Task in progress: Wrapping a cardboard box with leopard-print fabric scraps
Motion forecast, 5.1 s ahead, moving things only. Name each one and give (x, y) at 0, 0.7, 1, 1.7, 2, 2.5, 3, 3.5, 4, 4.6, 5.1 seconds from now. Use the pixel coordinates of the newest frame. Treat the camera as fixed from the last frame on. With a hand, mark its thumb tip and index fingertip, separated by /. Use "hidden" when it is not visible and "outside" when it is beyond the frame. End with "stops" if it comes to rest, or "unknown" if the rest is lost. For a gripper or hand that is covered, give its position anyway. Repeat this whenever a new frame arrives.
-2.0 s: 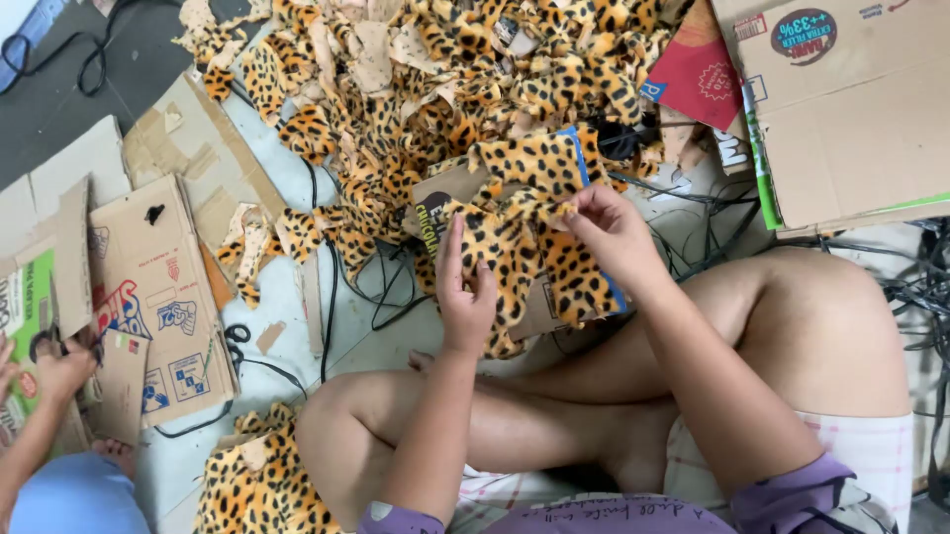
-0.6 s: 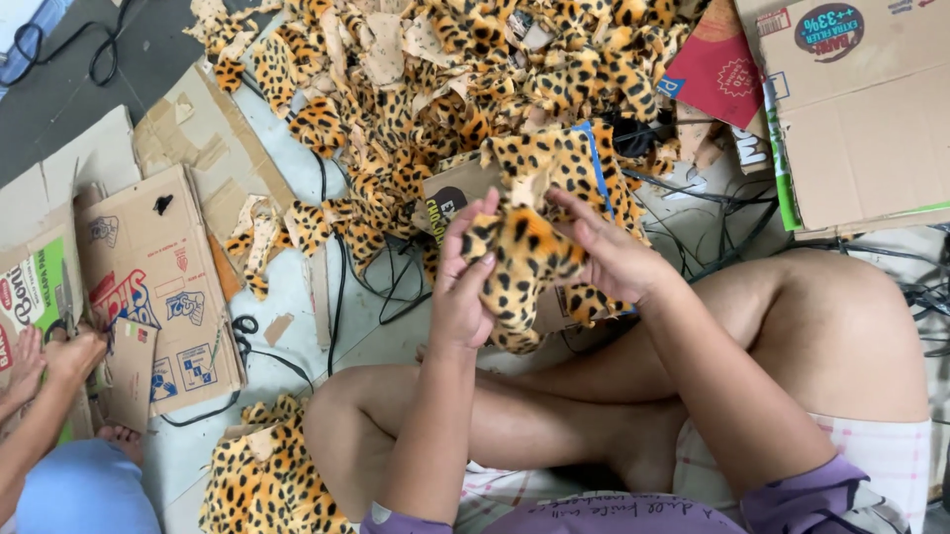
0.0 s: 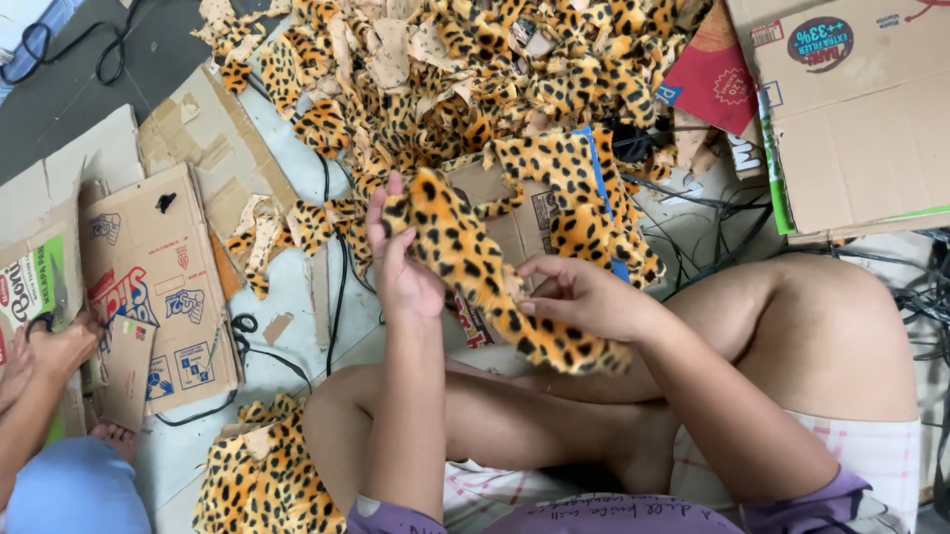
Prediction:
long leopard-print fabric scrap: (482, 279) (531, 246) (527, 244) (511, 254) (505, 254) (509, 260) (503, 267) (512, 266) (509, 277) (505, 310) (496, 309)
left hand: (413, 229)/(383, 192) (493, 201)/(480, 142) (480, 199)/(470, 158) (488, 181)/(484, 186) (467, 187)/(467, 176) (481, 217)/(495, 221) (502, 206)/(483, 198) (510, 199)/(509, 170) (488, 237)/(485, 261) (483, 295)/(474, 305) (465, 278)/(457, 282)
right hand: (527, 311)/(513, 290) (551, 312)/(527, 292) (543, 335)/(524, 328) (522, 314)/(508, 303) (523, 311)/(509, 300) (525, 309)/(511, 301) (525, 311)/(512, 302) (528, 312)/(514, 304) (527, 311)/(511, 299) (524, 323)/(497, 299) (518, 329)/(491, 308)

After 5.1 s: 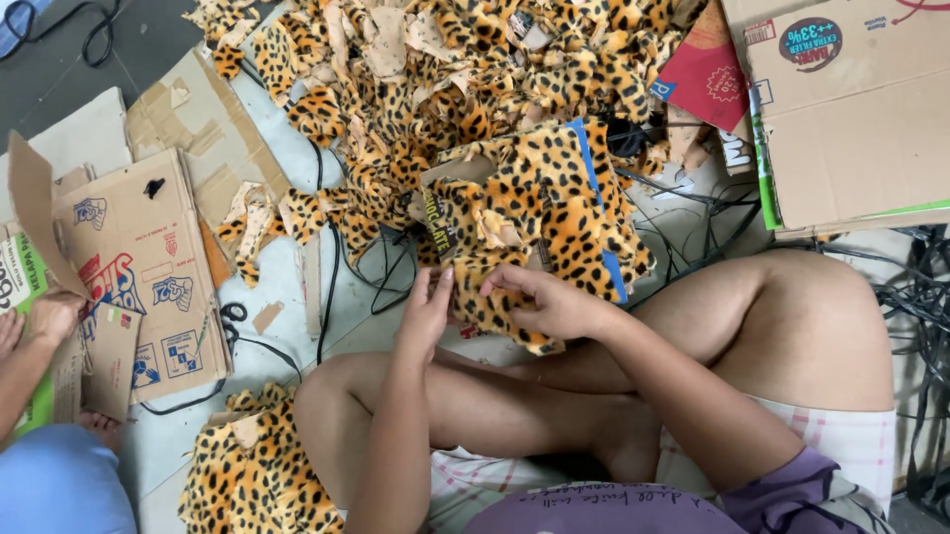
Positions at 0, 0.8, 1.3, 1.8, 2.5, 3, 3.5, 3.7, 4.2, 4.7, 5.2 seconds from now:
long leopard-print fabric scrap: (490, 294) (508, 285) (521, 288) stops
small leopard-print fabric scrap: hidden hidden hidden hidden hidden hidden hidden hidden (561, 98) (557, 57) (540, 156)
left hand: (458, 265)/(450, 270) (467, 313)/(471, 302) (484, 278)/(465, 251) (511, 285)/(455, 221) (505, 268)/(452, 224) (498, 265)/(472, 222) (475, 266)/(463, 220) (487, 250)/(474, 202) (553, 97)/(553, 81) (571, 67)/(563, 51) (511, 201)/(507, 188)
right hand: (510, 315)/(484, 294) (569, 281)/(556, 277) (520, 262)/(525, 251) (502, 264)/(507, 216) (525, 253)/(539, 194) (503, 265)/(513, 205) (501, 265)/(513, 205) (516, 232)/(526, 178) (575, 96)/(554, 87) (564, 50)/(565, 51) (585, 156)/(575, 140)

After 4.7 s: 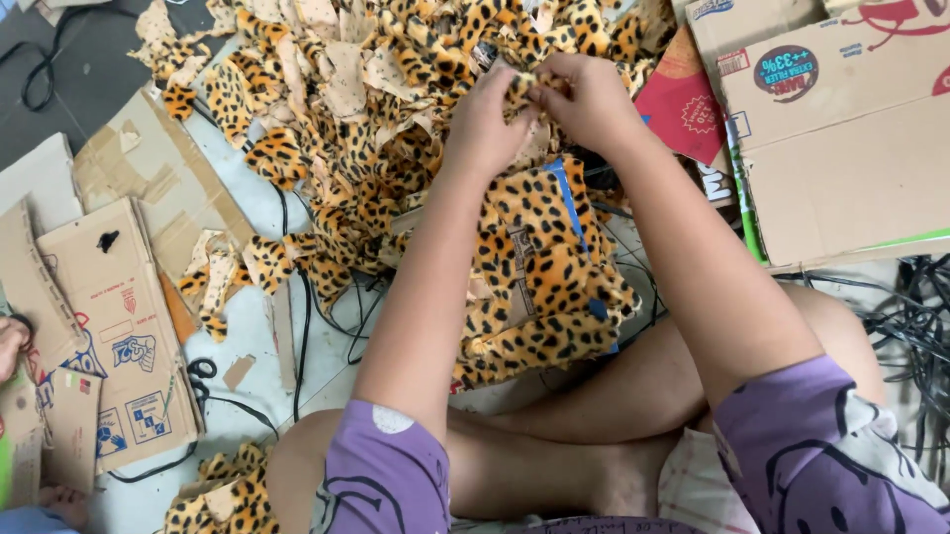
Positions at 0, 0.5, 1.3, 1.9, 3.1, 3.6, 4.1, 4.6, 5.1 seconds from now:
small leopard-print fabric scrap: (524, 101) (513, 264) (478, 304) (504, 293) (469, 359) (496, 348) (501, 333) (493, 347) (493, 347)
left hand: (539, 112)/(530, 95) (483, 270)/(477, 257) (477, 292)/(474, 270) (508, 302)/(492, 267) (440, 325)/(448, 277) (474, 321)/(492, 319) (474, 335)/(471, 328) (455, 305)/(449, 289) (498, 302)/(465, 251)
right hand: (531, 92)/(532, 94) (559, 219)/(547, 202) (518, 265)/(513, 272) (530, 259)/(539, 254) (498, 352)/(488, 328) (518, 325)/(504, 324) (540, 313)/(536, 299) (536, 281)/(539, 269) (520, 291)/(515, 256)

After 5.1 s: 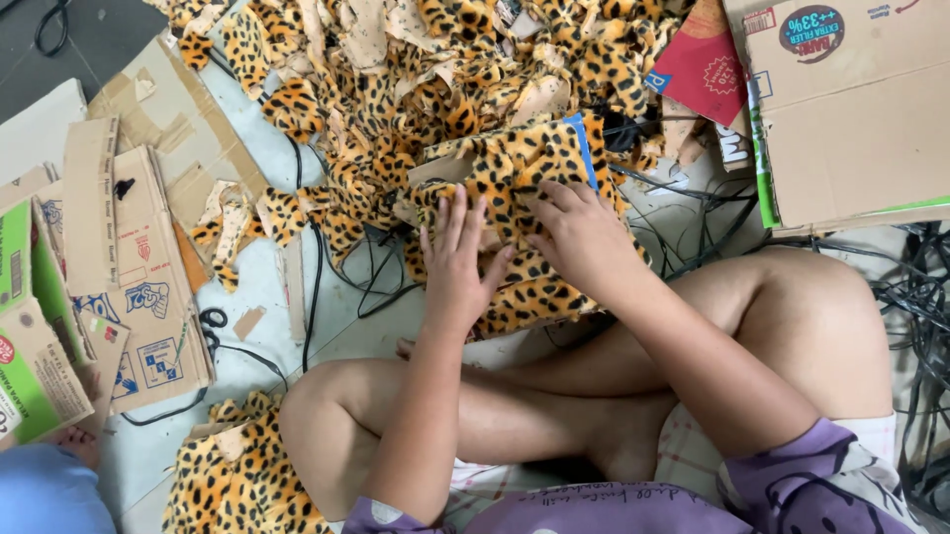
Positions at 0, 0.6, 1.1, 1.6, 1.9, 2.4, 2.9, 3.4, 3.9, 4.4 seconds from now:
pale leopard-print fabric scrap: hidden hidden hidden hidden hidden (532, 70) (539, 45) (461, 252) (453, 231) (430, 191)
left hand: (513, 246)/(483, 194) (475, 220)/(449, 186) (487, 224)/(461, 187) (498, 229)/(464, 186) (497, 219)/(466, 170) (537, 97)/(527, 92) (519, 52)/(514, 60) (431, 218)/(476, 231) (466, 222)/(455, 208) (418, 202)/(401, 199)
right hand: (535, 237)/(532, 203) (517, 240)/(520, 191) (511, 244)/(516, 191) (503, 248)/(510, 182) (500, 231)/(505, 169) (543, 67)/(529, 56) (550, 61)/(553, 52) (506, 235)/(486, 234) (496, 224)/(493, 224) (474, 175)/(474, 161)

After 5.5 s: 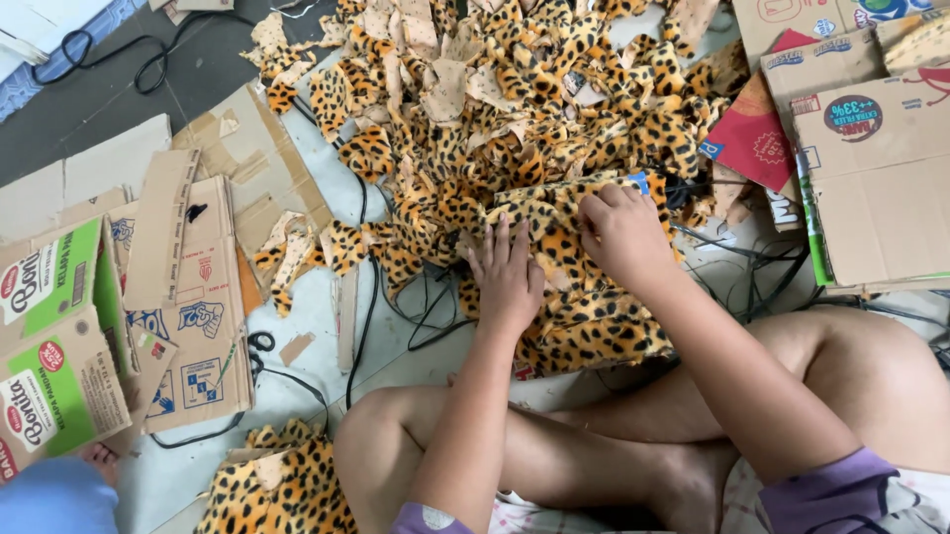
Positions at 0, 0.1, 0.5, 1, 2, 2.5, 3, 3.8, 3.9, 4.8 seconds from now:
left hand: (531, 265)/(527, 223) (530, 264)/(527, 222) (544, 261)/(542, 218) (547, 257)/(534, 215) (516, 239)/(483, 220) (545, 257)/(503, 216) (573, 276)/(543, 219) stops
right hand: (587, 230)/(591, 223) (589, 221)/(590, 218) (585, 245)/(583, 217) (585, 261)/(594, 217) (603, 268)/(631, 214) (612, 265)/(643, 215) (577, 288)/(595, 228) (577, 283)/(594, 230) (577, 282)/(594, 230) (572, 283)/(590, 224)

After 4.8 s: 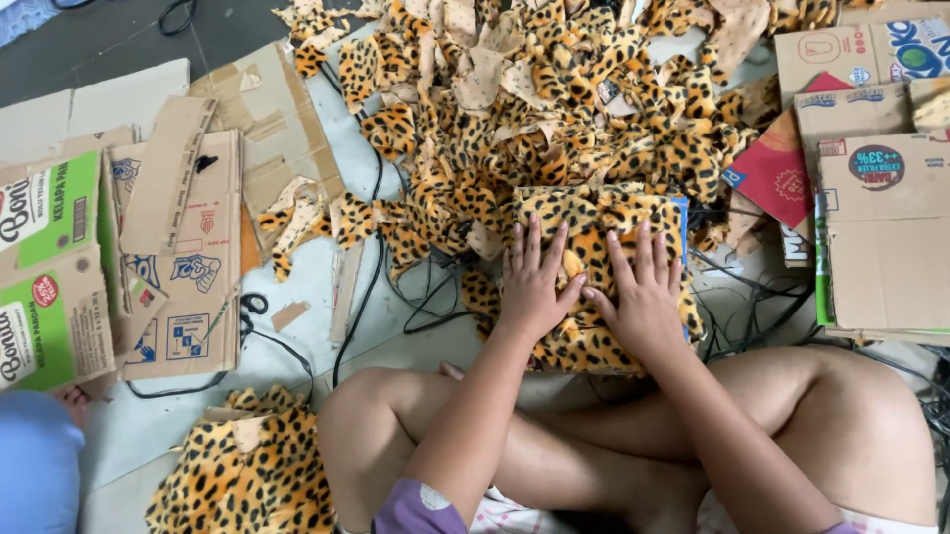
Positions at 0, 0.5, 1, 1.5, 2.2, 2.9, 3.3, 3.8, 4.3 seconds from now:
orange leopard-print fabric strip: hidden hidden (557, 148) (612, 192) (568, 323) (526, 304) (524, 302) (544, 331) (544, 331)
left hand: (583, 278)/(564, 223) (558, 186)/(548, 154) (559, 157)/(549, 161) (619, 215)/(609, 199) (567, 359)/(545, 328) (532, 349)/(521, 317) (533, 347)/(518, 316) (551, 356)/(535, 322) (517, 346)/(502, 330)
right hand: (583, 287)/(609, 231) (587, 213)/(585, 166) (576, 163)/(562, 136) (643, 173)/(646, 165) (585, 312)/(592, 289) (530, 278)/(524, 267) (526, 273)/(527, 266) (613, 337)/(618, 324) (619, 347)/(632, 323)

